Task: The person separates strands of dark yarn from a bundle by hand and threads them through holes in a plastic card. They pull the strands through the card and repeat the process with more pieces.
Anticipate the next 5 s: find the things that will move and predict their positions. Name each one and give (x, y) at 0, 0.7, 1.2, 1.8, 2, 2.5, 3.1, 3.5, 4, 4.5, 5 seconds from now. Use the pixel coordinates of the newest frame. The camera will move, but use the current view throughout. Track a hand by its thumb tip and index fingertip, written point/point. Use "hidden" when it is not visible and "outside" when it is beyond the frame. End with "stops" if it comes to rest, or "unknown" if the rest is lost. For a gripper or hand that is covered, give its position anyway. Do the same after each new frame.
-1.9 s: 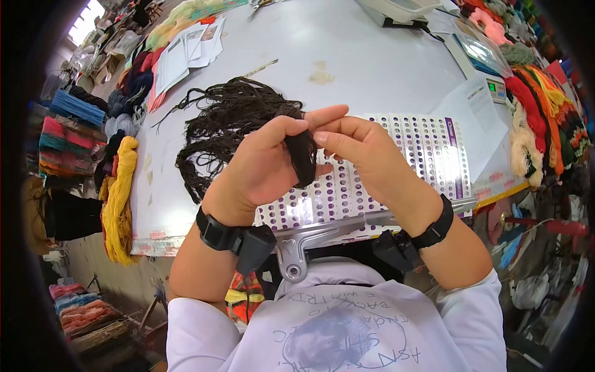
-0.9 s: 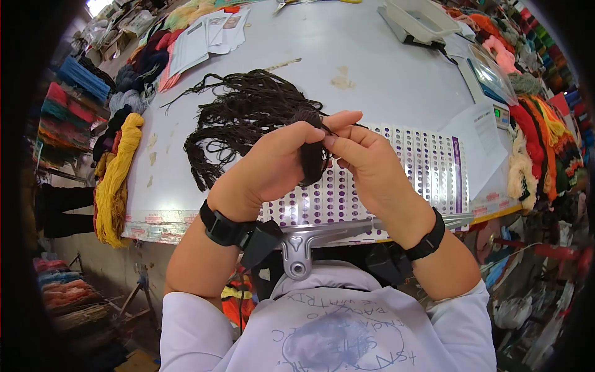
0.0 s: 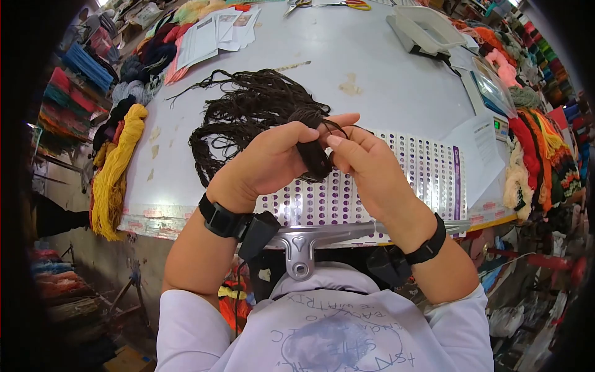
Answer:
dark brown yarn bundle: (296, 121) (287, 113) (210, 95) (268, 111) (289, 118) (297, 118) (324, 101) (316, 114) (267, 104) (362, 136) (316, 129)
dark yarn strands: (337, 129) (330, 128) (408, 108) (502, 159) (471, 160) (466, 159) (394, 135) (401, 129) (339, 105) hidden hidden
left hand: (312, 130)/(351, 126) (298, 123)/(338, 115) (127, 65)/(128, 67) (354, 99)/(363, 104) (380, 137)/(381, 139) (386, 135)/(387, 139) (326, 71)/(330, 76) (395, 132)/(391, 126) (247, 49)/(243, 49) (377, 106)/(399, 114) (346, 140)/(380, 135)
right hand: (337, 140)/(326, 138) (339, 138)/(335, 140) (503, 134)/(499, 133) (467, 131)/(458, 129) (399, 133)/(398, 144) (394, 137)/(392, 140) (403, 147)/(401, 141) (404, 133)/(406, 127) (399, 142)/(398, 135) (380, 131)/(370, 134) (366, 161)/(359, 162)

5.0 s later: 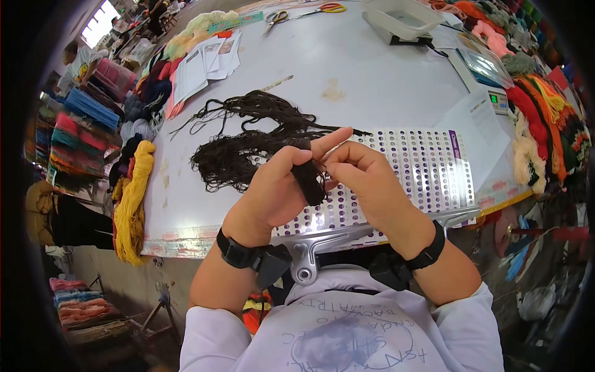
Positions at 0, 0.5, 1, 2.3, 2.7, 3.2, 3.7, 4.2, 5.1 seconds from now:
dark brown yarn bundle: (279, 144) (258, 156) (253, 160) (288, 129) (309, 124) (300, 129) (294, 128) (293, 129) (274, 126)
dark yarn strands: hidden (313, 170) (307, 179) (487, 145) (467, 158) (457, 156) (385, 130) (378, 123) (332, 117)
left hand: (305, 149)/(346, 136) (286, 163)/(332, 151) (279, 171)/(318, 163) (363, 128)/(368, 130) (380, 133)/(381, 134) (373, 122)/(370, 126) (362, 109)/(359, 105) (367, 120)/(358, 115) (258, 84)/(249, 88)
right hand: (332, 165)/(326, 166) (308, 190)/(307, 186) (316, 188)/(308, 190) (424, 117)/(421, 118) (388, 133)/(390, 136) (396, 137)/(390, 131) (397, 127)/(398, 126) (393, 136)/(391, 132) (390, 146)/(390, 134)

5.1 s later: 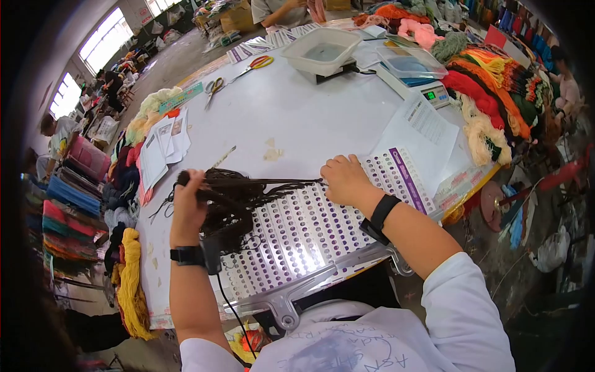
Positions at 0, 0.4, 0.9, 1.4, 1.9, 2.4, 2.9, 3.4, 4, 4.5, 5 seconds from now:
dark brown yarn bundle: (223, 205) (206, 218) (230, 222) (228, 233) (223, 242) (220, 244) (222, 245) (221, 246) (222, 248) (208, 235) (211, 250)
dark yarn strands: hidden hidden hidden (265, 239) (262, 244) (262, 245) (265, 248) (263, 251) (266, 252) (256, 231) (402, 180)
left hand: (200, 172)/(194, 178) (182, 161)/(184, 158) (251, 217)/(285, 198) (245, 233)/(276, 223) (244, 246)/(262, 230) (243, 248)/(261, 231) (246, 254)/(261, 232) (249, 256)/(260, 233) (252, 255)/(260, 239) (230, 250)/(244, 211) (114, 227)/(115, 224)
right hand: (331, 188)/(329, 177) (323, 187)/(322, 175) (277, 230)/(276, 230) (281, 239)/(277, 241) (283, 248)/(281, 246) (281, 249)/(279, 247) (284, 251)/(275, 248) (279, 255)/(274, 250) (269, 263)/(273, 262) (276, 242)/(275, 239) (507, 125)/(503, 125)

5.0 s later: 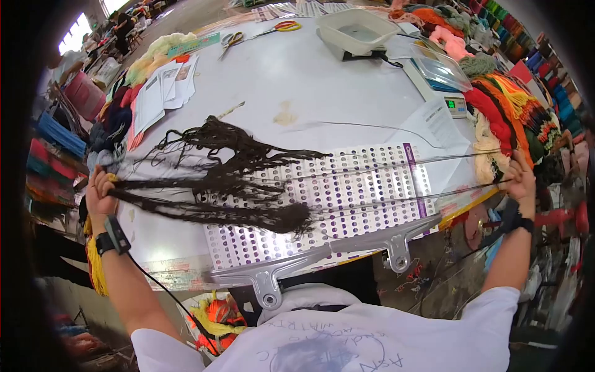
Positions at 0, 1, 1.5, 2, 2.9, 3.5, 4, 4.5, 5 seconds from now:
dark brown yarn bundle: (195, 209) (262, 154) (261, 156) (266, 149) (257, 153) (274, 180) (260, 189) (250, 192) (251, 194)
dark yarn strands: (409, 177) (425, 157) (413, 156) (404, 157) (308, 147) (294, 157) hidden hidden hidden
left hand: (94, 170)/(96, 166) (340, 154)/(341, 155) (327, 138)/(327, 143) (343, 137)/(339, 132) (258, 113)/(273, 107) (303, 186)/(341, 171) (293, 210)/(321, 181) (266, 207)/(309, 189) (274, 210)/(313, 193)
right hand: (520, 155)/(517, 153) (349, 151)/(350, 154) (358, 158)/(353, 153) (359, 148)/(360, 146) (349, 157)/(346, 151) (321, 202)/(313, 204) (308, 214)/(304, 215) (309, 216)/(305, 216) (294, 221)/(285, 216)

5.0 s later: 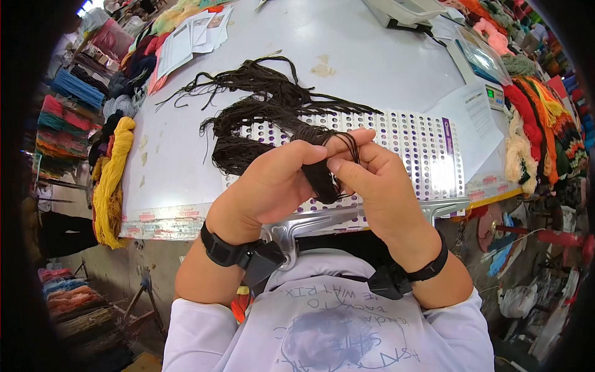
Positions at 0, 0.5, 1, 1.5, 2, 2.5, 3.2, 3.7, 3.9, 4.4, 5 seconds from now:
dark brown yarn bundle: (290, 126) (265, 147) (243, 132) (312, 97) (315, 95) (307, 97) (274, 97) (352, 96) (350, 99) (347, 104) (343, 111)
dark yarn strands: (350, 144) (383, 141) (499, 173) (473, 149) (474, 148) (399, 117) (339, 84) (328, 82) stops
left hand: (319, 144)/(359, 139) (218, 92)/(217, 109) (176, 51)/(187, 45) (392, 111)/(393, 114) (396, 114)/(392, 116) (365, 64)/(368, 64) (253, 30)/(250, 32) (400, 103)/(413, 109) (398, 111)/(412, 114) (389, 121)/(394, 115) (386, 120)/(397, 119)
right hand: (337, 163)/(326, 158) (441, 157)/(435, 160) (560, 147)/(555, 141) (402, 114)/(401, 119) (407, 120)/(401, 117) (411, 120)/(412, 118) (410, 122)/(409, 118) (398, 120)/(392, 123) (403, 130)/(395, 134) (401, 148)/(394, 148) (397, 150)/(385, 147)

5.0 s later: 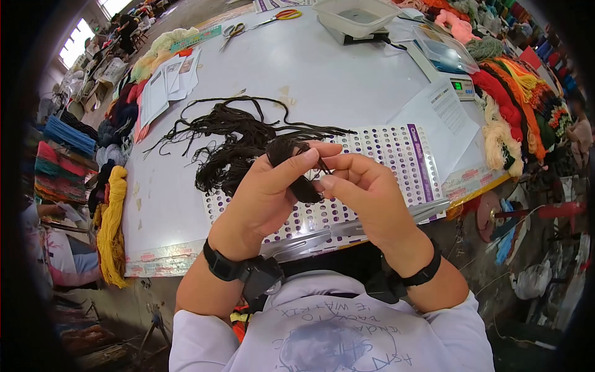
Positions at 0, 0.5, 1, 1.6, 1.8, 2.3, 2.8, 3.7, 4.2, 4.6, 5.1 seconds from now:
dark brown yarn bundle: (274, 153) (241, 160) (232, 141) (283, 128) (284, 129) (249, 124) (283, 128) (247, 131) (261, 140) (282, 149) (275, 157)
dark yarn strands: (323, 167) (405, 153) (487, 160) (448, 144) (447, 143) (370, 130) (374, 126) hidden hidden hidden hidden
left hand: (312, 153)/(330, 147) (175, 119)/(180, 117) (174, 99)/(183, 92) (363, 132)/(365, 133) (366, 132)/(366, 134) (298, 85)/(301, 88) (365, 121)/(360, 120) (243, 120)/(249, 107) (288, 129)/(322, 122) (312, 156)/(347, 141) (307, 157)/(340, 144)
right hand: (331, 177)/(322, 175) (462, 146)/(453, 142) (528, 120)/(522, 116) (371, 131)/(372, 134) (374, 133)/(372, 131) (386, 138)/(387, 135) (379, 136)/(379, 129) unknown

